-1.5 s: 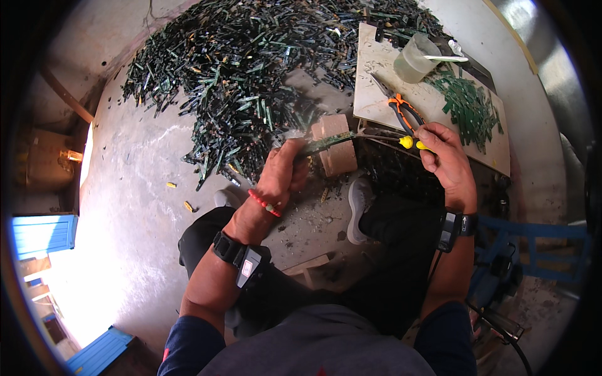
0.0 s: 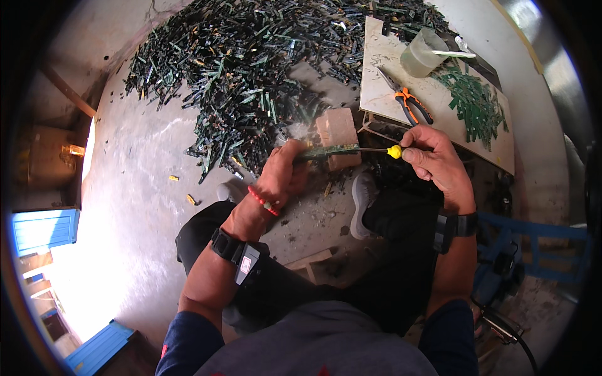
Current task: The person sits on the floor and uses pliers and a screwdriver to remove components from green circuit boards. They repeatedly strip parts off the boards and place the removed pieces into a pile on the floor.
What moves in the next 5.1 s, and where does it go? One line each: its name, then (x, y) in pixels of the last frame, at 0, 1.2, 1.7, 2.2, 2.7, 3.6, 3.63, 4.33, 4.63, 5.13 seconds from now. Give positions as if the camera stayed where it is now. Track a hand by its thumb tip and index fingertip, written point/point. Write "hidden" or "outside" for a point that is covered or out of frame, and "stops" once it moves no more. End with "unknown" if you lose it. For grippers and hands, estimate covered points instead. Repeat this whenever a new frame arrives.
yellow-handled screwdriver: (394, 151) (363, 160) (342, 166) (337, 165) (325, 159) (316, 153) (316, 153) (329, 145) (339, 147) (344, 145)
green circuit board strip: (329, 150) (308, 138) (300, 134) (296, 134) (297, 137) (293, 123) (293, 122) (289, 140) (287, 144) (294, 147)
black plastic casing strip: (325, 154) (305, 141) hidden hidden hidden hidden hidden hidden hidden hidden
left hand: (299, 141)/(286, 169) (273, 104)/(287, 120) (268, 100)/(279, 109) (260, 98)/(272, 105) (274, 99)/(286, 111) (261, 89)/(294, 109) (260, 89)/(294, 108) (260, 97)/(294, 125) (258, 100)/(290, 124) (269, 101)/(298, 131)
right hand: (405, 151)/(406, 147) (374, 169)/(363, 156) (347, 174)/(343, 163) (340, 176)/(340, 153) (331, 161)/(324, 158) (314, 166)/(323, 145) (314, 165)/(323, 144) (330, 156)/(332, 139) (343, 157)/(342, 141) (351, 155)/(350, 137)

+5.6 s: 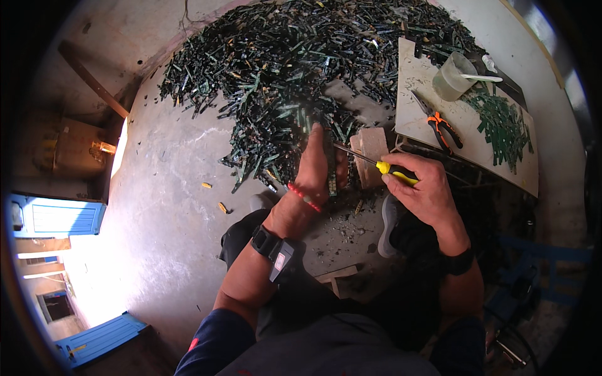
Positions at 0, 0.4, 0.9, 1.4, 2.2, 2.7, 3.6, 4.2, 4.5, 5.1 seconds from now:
yellow-handled screwdriver: (383, 166) (372, 169) (370, 165) (368, 166) (371, 168) (371, 174) (372, 173) (375, 178) (369, 175) (356, 169)
green circuit board strip: (331, 167) (327, 168) (327, 152) (327, 135) (328, 138) (329, 145) hidden hidden hidden (334, 165)
left hand: (313, 122)/(336, 159) (313, 121)/(330, 156) (317, 121)/(333, 154) (333, 129)/(334, 154) (354, 180)/(346, 172) (346, 152)/(336, 168) (347, 152)/(341, 167) (350, 162)/(348, 176) (348, 159)/(349, 170) (351, 171)/(351, 187)
right hand: (387, 176)/(387, 160) (376, 176)/(372, 166) (371, 174)/(371, 158) (375, 175)/(363, 161) (379, 172)/(369, 156) (381, 174)/(364, 160) (376, 178)/(366, 161) (382, 177)/(367, 169) (368, 185)/(362, 169) (369, 188)/(364, 173)

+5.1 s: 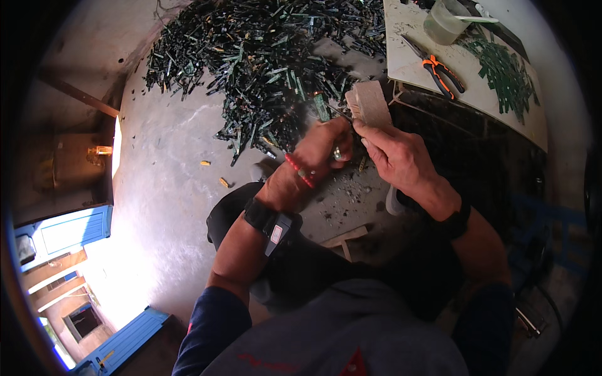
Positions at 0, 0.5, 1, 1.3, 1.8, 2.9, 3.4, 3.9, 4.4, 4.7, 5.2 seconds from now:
yellow-handled screwdriver: (350, 119) (378, 138) (385, 145) (384, 143) (384, 141) (365, 134) (362, 133) (360, 132) (365, 133) (368, 134) (400, 129)
left hand: (345, 123)/(348, 140) (347, 142)/(349, 153) (351, 169)/(355, 144) (350, 163)/(349, 138) (357, 161)/(356, 146) (352, 122)/(353, 134) (343, 151)/(344, 143) (340, 121)/(337, 133) (342, 119)/(339, 129) (339, 124)/(337, 136) (339, 122)/(336, 131)
right hand: (367, 139)/(359, 123) (380, 138)/(369, 130) (390, 134)/(372, 134) (378, 141)/(367, 126) (388, 133)/(374, 132) (376, 128)/(358, 119) (367, 138)/(362, 123) (368, 126)/(353, 119) (365, 134)/(358, 117) (373, 128)/(358, 121) (360, 131)/(354, 119)

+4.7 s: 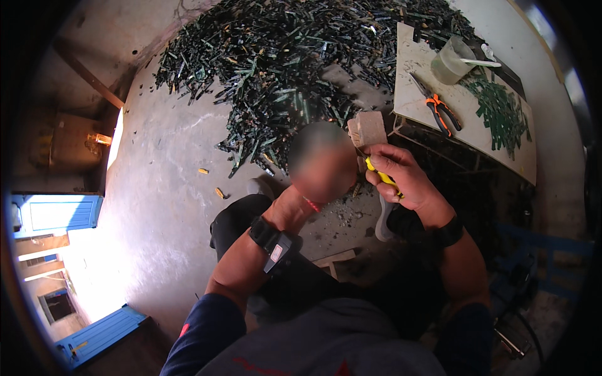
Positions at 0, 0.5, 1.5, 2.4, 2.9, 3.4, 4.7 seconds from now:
yellow-handled screwdriver: (371, 164) (399, 162) (450, 160) (468, 122) stops
green circuit board strip: hidden hidden hidden hidden (350, 157) (348, 164) (369, 120)
black plastic casing strip: hidden hidden hidden hidden (348, 160) (344, 165) (362, 163)
left hand: (342, 152)/(339, 162) (342, 150)/(339, 158) (343, 167)/(359, 157) (342, 137)/(364, 155) (339, 132)/(363, 147) (340, 138)/(362, 146) (357, 136)/(362, 169)
right hand: (374, 158)/(361, 151) (361, 160)/(357, 148) (458, 157)/(449, 153) (384, 162)/(392, 112) (349, 187)/(353, 125) (349, 182)/(350, 127) (369, 133)/(371, 129)

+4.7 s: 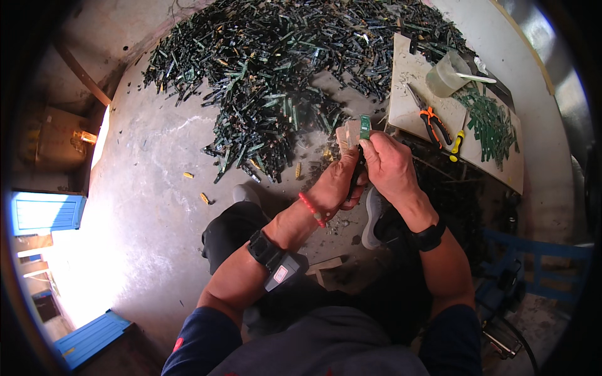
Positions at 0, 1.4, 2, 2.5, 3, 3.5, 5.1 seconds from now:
green circuit board strip: (365, 131) (360, 125) (365, 159) (349, 166) (372, 128) (385, 120) hidden
black plastic casing strip: (357, 173) (343, 168) (345, 171) (340, 170) (351, 170) (354, 162) (342, 176)
left hand: (352, 146)/(356, 179) (339, 140)/(349, 171) (338, 142)/(360, 173) (333, 142)/(361, 155) (333, 140)/(354, 170) (344, 151)/(355, 171) (356, 169)/(352, 181)
right hand: (365, 143)/(366, 139) (379, 119)/(355, 138) (365, 141)/(354, 139) (360, 160)/(356, 124) (361, 136)/(362, 126) (373, 131)/(362, 130) (355, 147)/(348, 145)

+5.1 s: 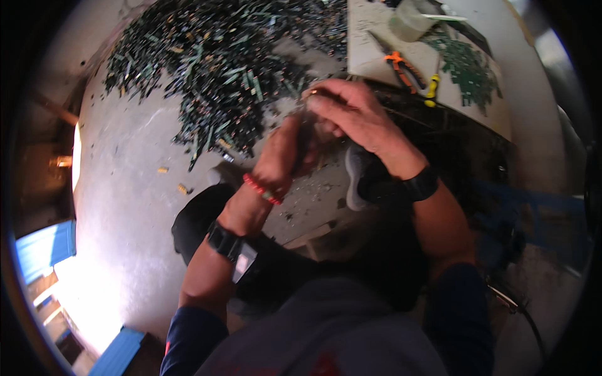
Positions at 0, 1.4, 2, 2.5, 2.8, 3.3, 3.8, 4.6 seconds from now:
green circuit board strip: hidden (321, 164) (321, 169) (302, 133) (334, 123) (343, 148) (351, 128) (354, 121)
black plastic casing strip: (304, 136) hidden hidden (330, 195) hidden hidden hidden hidden
left hand: (317, 127)/(316, 140) (334, 164)/(335, 169) (329, 184)/(324, 203) (336, 194)/(331, 197) (326, 167)/(326, 163) (333, 154)/(330, 159) (335, 143)/(331, 149) (338, 127)/(335, 162)
right hand: (311, 102)/(305, 102) (326, 165)/(322, 155) (325, 166)/(319, 153) (312, 136)/(308, 134) (352, 121)/(344, 119) (360, 139)/(352, 132) (369, 115)/(359, 114) (368, 112)/(361, 103)

